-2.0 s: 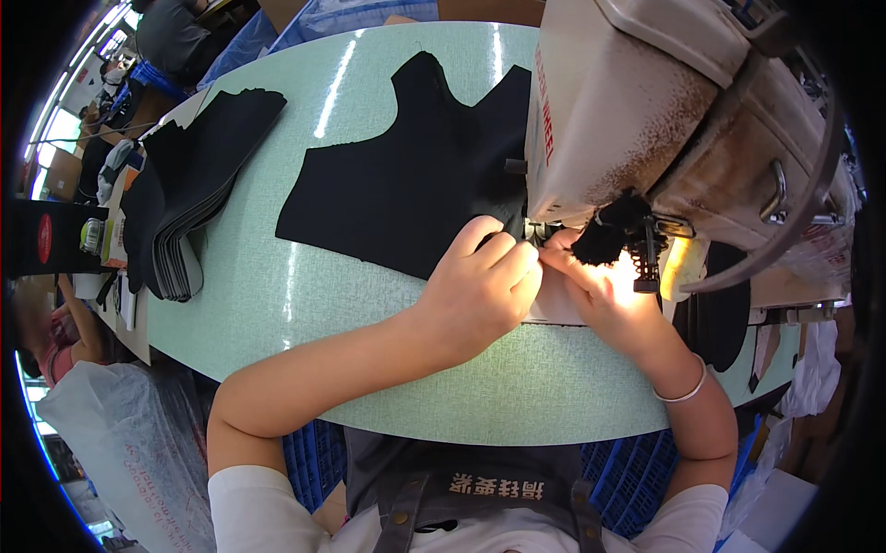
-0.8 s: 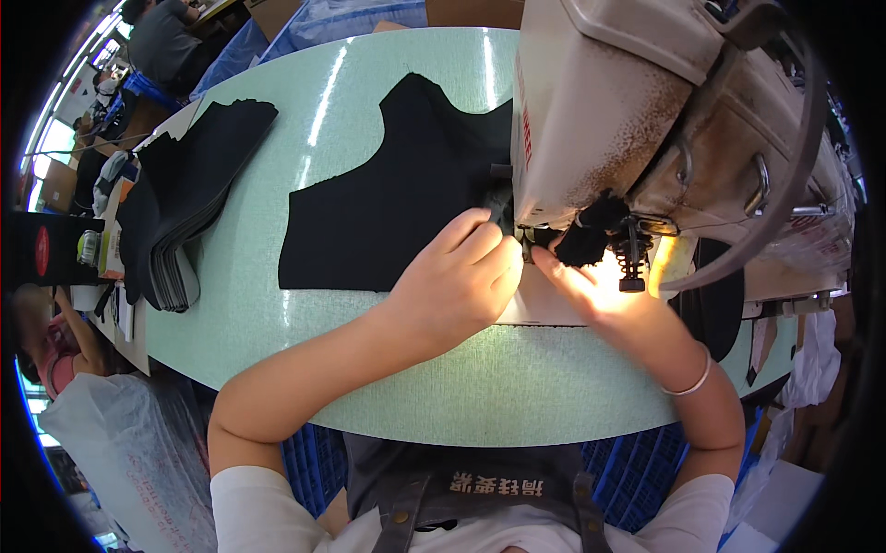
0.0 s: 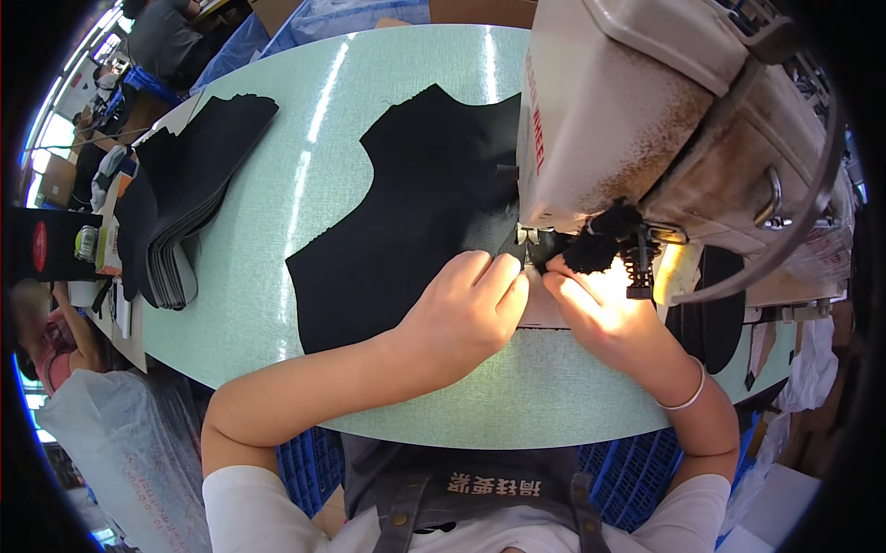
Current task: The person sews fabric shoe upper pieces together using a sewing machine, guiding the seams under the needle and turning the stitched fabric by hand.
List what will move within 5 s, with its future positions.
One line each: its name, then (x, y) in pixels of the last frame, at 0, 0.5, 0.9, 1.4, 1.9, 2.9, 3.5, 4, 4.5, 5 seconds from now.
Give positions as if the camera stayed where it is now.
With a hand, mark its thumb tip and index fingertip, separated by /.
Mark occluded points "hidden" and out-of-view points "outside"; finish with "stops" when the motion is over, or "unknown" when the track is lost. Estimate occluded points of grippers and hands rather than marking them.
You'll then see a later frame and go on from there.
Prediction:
black and grey fabric shoe upper: (422, 214) (422, 208) (438, 258) stops
grey stitched fabric bootie: hidden hidden hidden hidden hidden (276, 326) (356, 466) (390, 417) (452, 452) (422, 479)
left hand: (492, 305)/(504, 290) (503, 312)/(513, 284) (452, 114)/(459, 89) (484, 85)/(488, 67) (423, 84)/(423, 68) (218, 363)/(224, 297) (364, 538)/(401, 479) (425, 403)/(427, 372) (486, 417)/(495, 388) (518, 472)/(534, 445)
right hand: (568, 291)/(548, 273) (557, 287)/(538, 264) (639, 296)/(643, 288) (704, 223)/(708, 199) (663, 168)/(663, 154) (530, 411)/(509, 389) (436, 397)/(398, 377) (440, 507)/(419, 507) (450, 476)/(443, 470) (618, 390)/(631, 355)

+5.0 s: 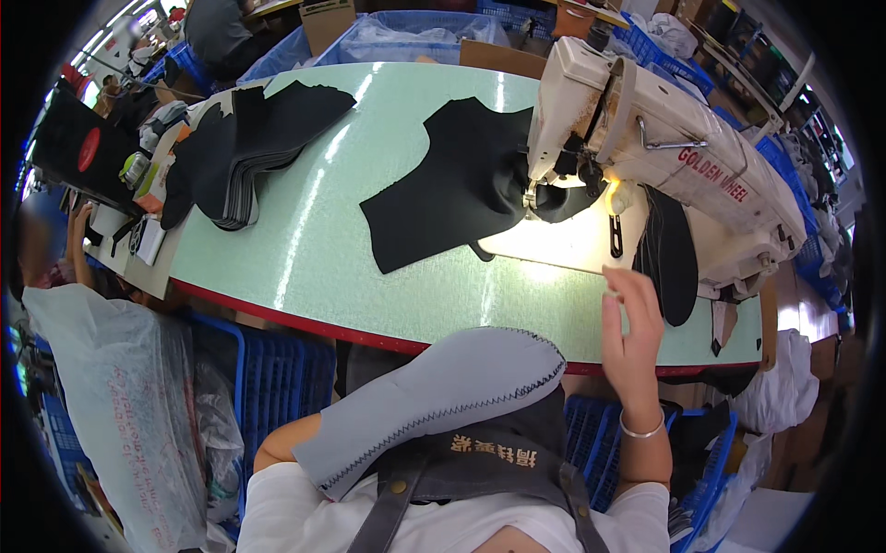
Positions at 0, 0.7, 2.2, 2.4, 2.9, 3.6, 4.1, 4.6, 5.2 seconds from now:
black and grey fabric shoe upper: (457, 187) (457, 187) (467, 176) (479, 166) (484, 180) (483, 186) (486, 174) (494, 177) (496, 179)
grey stitched fabric bootie: (436, 401) (810, 340) hidden hidden hidden hidden hidden hidden hidden
left hand: (524, 387)/(536, 367) (383, 328)/(424, 308) (464, 235)/(473, 228) (485, 237)/(487, 233) (481, 249)/(507, 232) (485, 267)/(516, 247) (485, 251)/(516, 232) (496, 260)/(507, 248) (490, 271)/(509, 259)
right hand: (600, 309)/(606, 279) (821, 440)/(820, 433) (593, 251)/(586, 237) (588, 247)/(570, 233) (564, 243)/(553, 232) (547, 261)/(540, 234) (544, 257)/(539, 229) (574, 265)/(562, 252) (563, 260)/(553, 239)

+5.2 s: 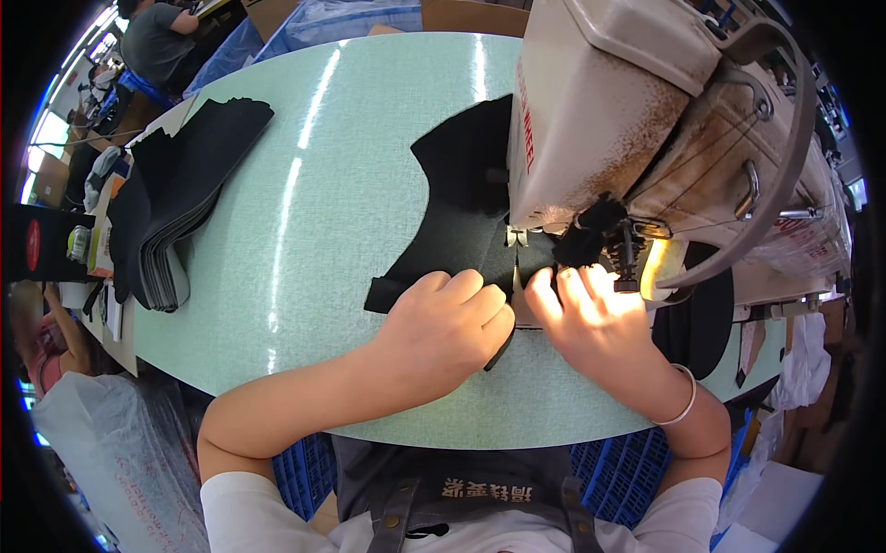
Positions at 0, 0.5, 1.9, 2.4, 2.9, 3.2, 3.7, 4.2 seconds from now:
black and grey fabric shoe upper: (464, 207) (466, 211) (469, 210) (467, 183) (470, 191) (466, 191) (475, 198) (474, 187)
left hand: (467, 334)/(490, 320) (475, 337)/(493, 324) (478, 315)/(503, 292) (481, 293)/(495, 278) (487, 300)/(508, 287) (481, 291)/(503, 278) (482, 292)/(497, 285) (476, 277)/(496, 269)
right hand: (564, 305)/(551, 279) (549, 313)/(542, 281) (542, 328)/(525, 286) (582, 295)/(567, 257) (586, 295)/(541, 254) (603, 287)/(577, 242) (588, 292)/(561, 275) (583, 289)/(549, 262)

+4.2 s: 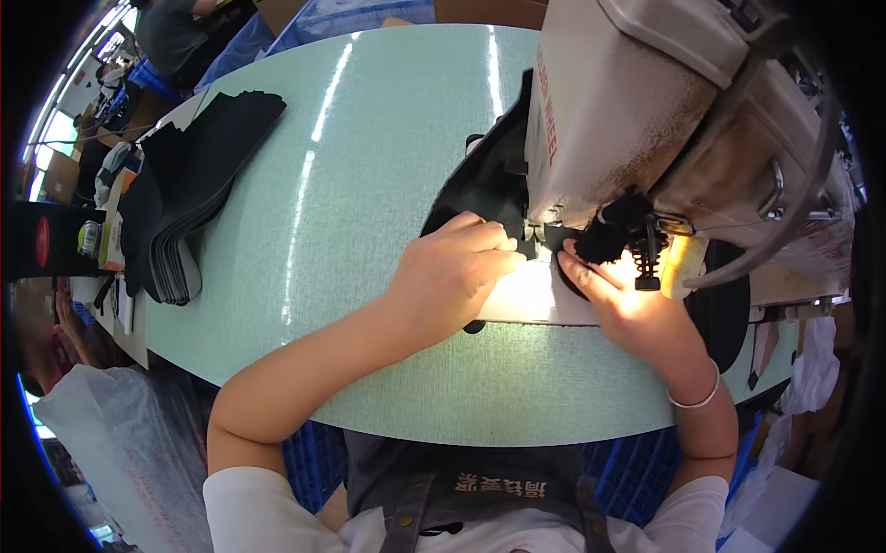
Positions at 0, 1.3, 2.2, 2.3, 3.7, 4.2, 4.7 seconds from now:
black and grey fabric shoe upper: (491, 180) (495, 162) (493, 190) (491, 191) (500, 150) (490, 132) (496, 132)
left hand: (493, 271)/(513, 264) (469, 264)/(471, 265) (470, 299)/(489, 287) (474, 310)/(491, 299) (488, 259)/(509, 241) (484, 253)/(505, 230) (237, 175)/(224, 161)
right hand: (600, 285)/(566, 257) (581, 281)/(567, 252) (622, 286)/(616, 257) (619, 290)/(613, 260) (587, 264)/(557, 239) (587, 263)/(562, 237) (703, 208)/(705, 200)

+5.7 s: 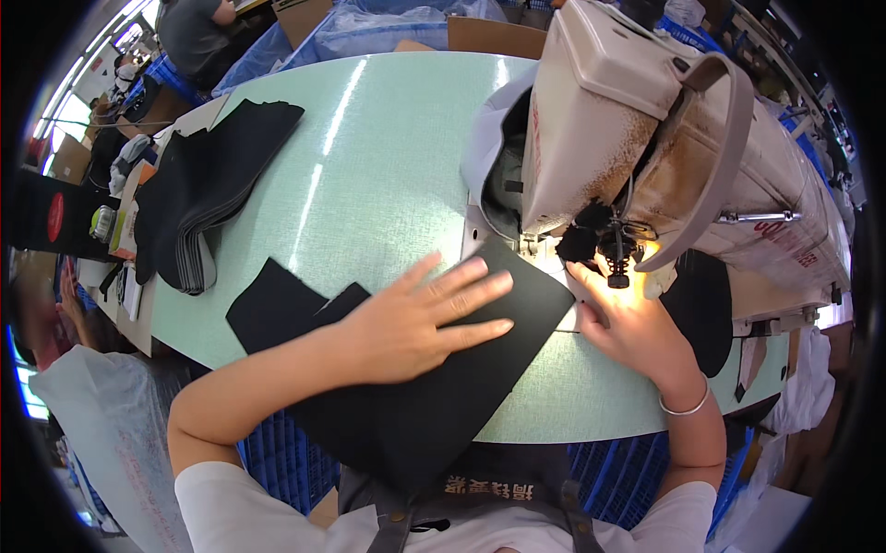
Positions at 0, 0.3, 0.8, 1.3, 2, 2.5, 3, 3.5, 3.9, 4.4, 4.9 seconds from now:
black fabric shoe upper panel: (408, 373) (376, 358) (387, 363) (391, 358) (392, 348) (401, 349) (413, 337) (415, 307) (410, 288) (418, 271) (411, 250)
black fabric sole piece: (671, 297) (661, 301) (654, 311) (654, 313) (655, 307) (655, 312) (564, 355) (561, 349) (558, 337) (558, 317) (566, 303)
left hand: (446, 348)/(502, 325) (478, 349)/(496, 290) (512, 346)/(521, 278) (516, 332)/(520, 274) (519, 319)/(514, 270) (519, 341)/(520, 264) (521, 346)/(519, 270) (512, 343)/(520, 266) (501, 337)/(523, 259) (488, 334)/(522, 256) (476, 361)/(526, 268)
right hand: (592, 305)/(575, 258) (588, 297)/(557, 265) (569, 311)/(547, 278) (566, 302)/(548, 271) (570, 286)/(552, 255) (567, 290)/(546, 254) (557, 303)/(548, 272) (559, 295)/(553, 263) (550, 290)/(551, 259) (555, 286)/(551, 245) (545, 295)/(549, 254)

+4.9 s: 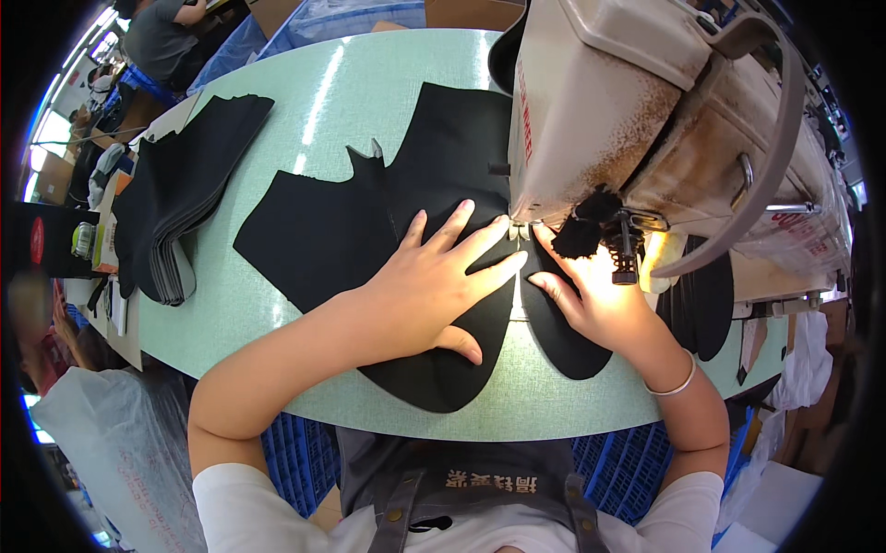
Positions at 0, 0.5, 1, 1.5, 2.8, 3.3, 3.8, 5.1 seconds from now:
black and grey fabric shoe upper: (507, 58) (507, 58) (507, 58) (507, 58) (507, 58) (518, 74) (518, 68) (291, 88)
black fabric shoe upper panel: (395, 242) (397, 235) (388, 240) (393, 244) (354, 280) stops
black fabric sole piece: (561, 293) (561, 281) (537, 262) (526, 274) (556, 321) stops
left hand: (469, 357)/(516, 256) (484, 339)/(517, 246) (524, 323)/(529, 238) (529, 318)/(524, 239) (520, 140)/(535, 116) (526, 140)/(537, 92) (531, 136)/(542, 85) (403, 22)/(386, 23)
right hand: (538, 283)/(541, 241) (552, 263)/(547, 220) (582, 257)/(568, 215) (573, 257)/(566, 212) (650, 217)/(649, 221) (620, 156)/(628, 172) (597, 133)/(613, 154) (609, 263)/(606, 227)

